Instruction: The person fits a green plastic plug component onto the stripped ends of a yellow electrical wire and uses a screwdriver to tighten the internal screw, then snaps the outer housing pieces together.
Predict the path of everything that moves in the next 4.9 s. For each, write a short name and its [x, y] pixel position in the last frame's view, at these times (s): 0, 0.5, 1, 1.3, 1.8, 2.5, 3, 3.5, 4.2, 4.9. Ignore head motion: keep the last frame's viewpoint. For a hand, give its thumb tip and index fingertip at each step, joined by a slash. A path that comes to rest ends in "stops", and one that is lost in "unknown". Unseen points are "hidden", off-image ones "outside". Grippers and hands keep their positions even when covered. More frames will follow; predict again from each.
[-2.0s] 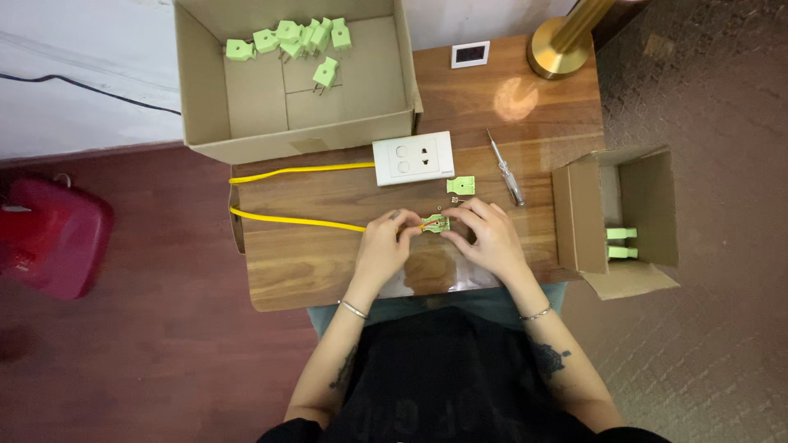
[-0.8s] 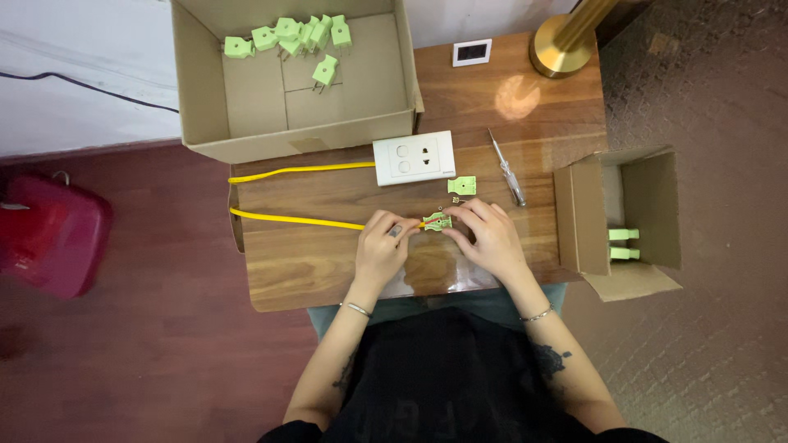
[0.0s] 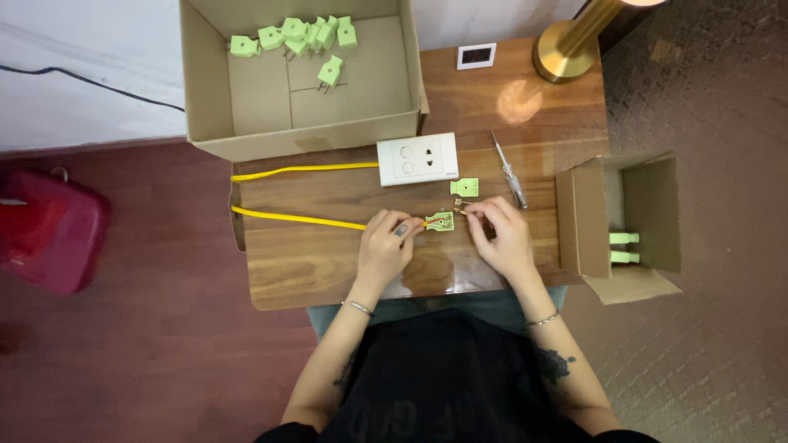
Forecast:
metal plug prong: [462, 202] [462, 202] [462, 202] [462, 202] [462, 202] [462, 202] [462, 202] [463, 201] [458, 210] [451, 215]
right hand: [470, 216]/[465, 211] [463, 217]/[463, 213] [464, 216]/[465, 213] [467, 214]/[466, 213] [467, 215]/[466, 216] [459, 222]/[455, 226] [458, 222]/[456, 225] [471, 208]/[471, 207] [465, 211]/[466, 211] [457, 219]/[456, 216]

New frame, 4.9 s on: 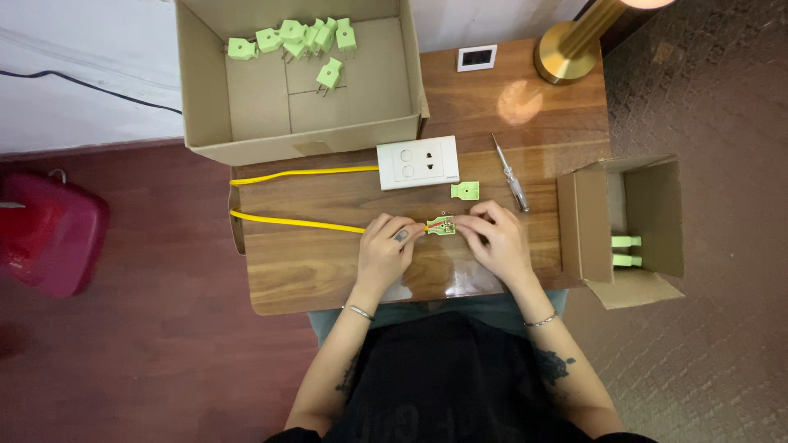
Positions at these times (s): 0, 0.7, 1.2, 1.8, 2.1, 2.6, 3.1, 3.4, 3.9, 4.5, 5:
green plug cover: [465, 191] [465, 191] [463, 191] [465, 195] [467, 197] [469, 197] [468, 200] [450, 224] [443, 228] stops
left hand: [421, 228]/[424, 228] [421, 228]/[424, 228] [423, 228]/[425, 229] [422, 230]/[423, 230] [421, 230]/[424, 231] [421, 230]/[425, 231] [421, 230]/[424, 231] [421, 232]/[425, 231] [423, 231]/[424, 231] [427, 235]/[423, 234] [440, 241]/[440, 224]
right hand: [458, 224]/[457, 221] [452, 229]/[454, 220] [472, 206]/[469, 188] [471, 204]/[468, 193] [476, 203]/[470, 188] [469, 206]/[480, 185] [466, 211]/[475, 192] [450, 235]/[453, 214] [445, 240]/[445, 219] [446, 240]/[444, 222] [448, 242]/[445, 228]

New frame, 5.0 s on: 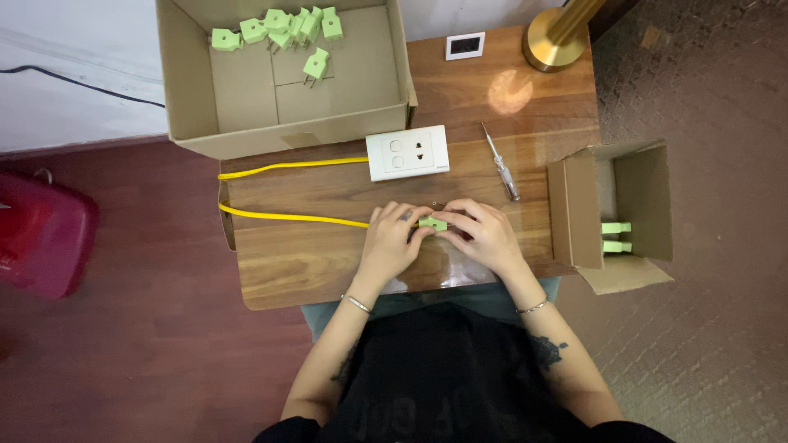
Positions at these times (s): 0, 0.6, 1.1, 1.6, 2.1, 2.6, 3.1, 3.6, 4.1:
left hand: [431, 230]/[431, 214] [432, 220]/[431, 223] [431, 225]/[430, 228] [419, 219]/[430, 217] [412, 211]/[416, 207] [412, 207]/[411, 204] [419, 214]/[415, 212] [432, 224]/[430, 219] [432, 229]/[433, 223]

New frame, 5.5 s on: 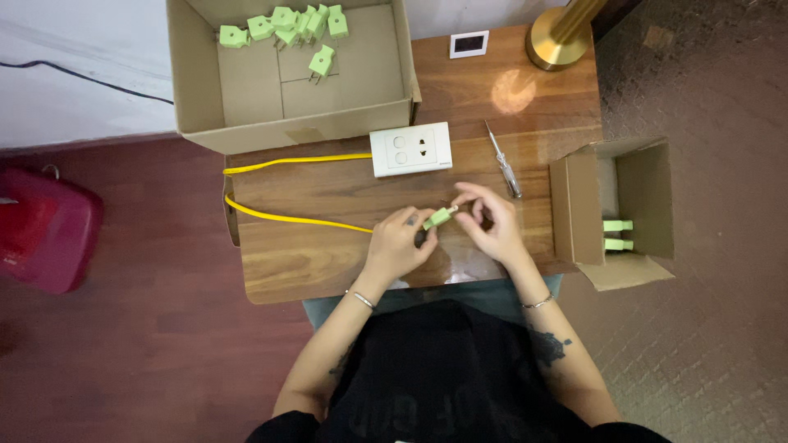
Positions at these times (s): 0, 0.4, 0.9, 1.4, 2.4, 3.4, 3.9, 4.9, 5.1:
green plug base: [437, 219] [428, 197] stops
green plug cover: [437, 217] [428, 196] stops
clear-handled screwdriver: [502, 161] [502, 161] [502, 161] [502, 161] [502, 161] [502, 161] [502, 161] [475, 217] [461, 217]
metal plug prong: [454, 210] [440, 186] stops
metal plug prong: [452, 207] [436, 182] stops
left hand: [433, 230]/[435, 216] [422, 212]/[423, 200] stops
right hand: [456, 214]/[456, 186] [422, 324]/[392, 320] [470, 441]/outside [458, 412]/[425, 426] [446, 197]/[446, 198] [431, 195]/[430, 198] [474, 182]/[471, 177] [480, 226]/[484, 220] [471, 231]/[470, 226]

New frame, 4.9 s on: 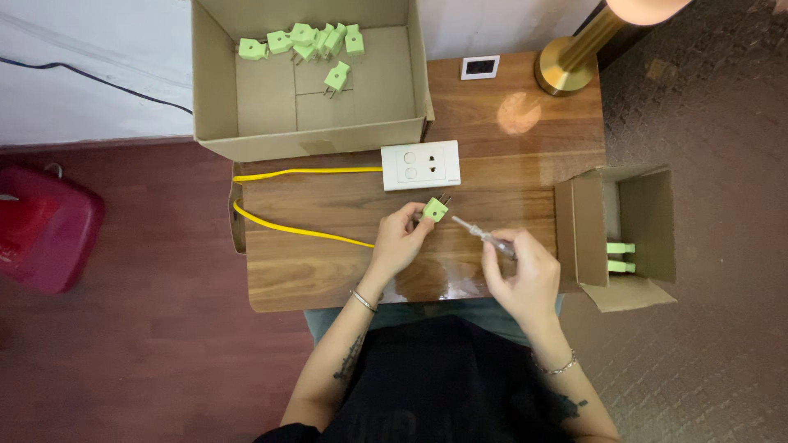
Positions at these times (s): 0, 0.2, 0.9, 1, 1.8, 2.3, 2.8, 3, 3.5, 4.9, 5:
clear-handled screwdriver: [483, 235] [470, 234] [464, 233] stops
right hand: [487, 244]/[491, 239] [478, 249]/[478, 244] [481, 250]/[470, 242] [479, 249]/[468, 242] [470, 243]/[475, 234] [468, 244]/[475, 235] [469, 235]/[479, 212] [464, 235]/[480, 206] [470, 237]/[474, 215] [468, 240]/[470, 231] [461, 243]/[468, 231]

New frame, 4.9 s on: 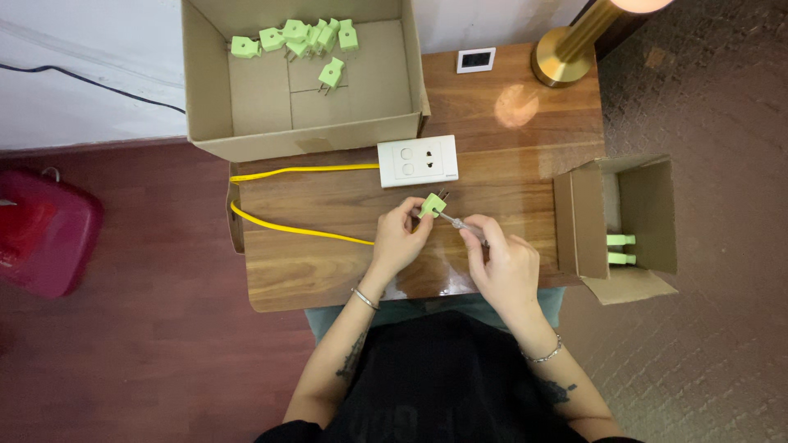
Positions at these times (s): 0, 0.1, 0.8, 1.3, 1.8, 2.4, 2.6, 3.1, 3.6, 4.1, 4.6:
clear-handled screwdriver: [462, 225] [462, 228] [463, 226] [465, 226] [463, 222] [465, 224] [463, 223] [462, 223] [502, 210] [507, 180] [504, 178]
right hand: [467, 235]/[469, 227] [460, 239]/[467, 226] [462, 232]/[480, 236] [468, 238]/[469, 230] [461, 225]/[477, 230] [467, 234]/[472, 228] [464, 230]/[472, 227] [461, 228]/[473, 229] [507, 214]/[510, 213] [505, 196]/[516, 198] [464, 209]/[463, 202]

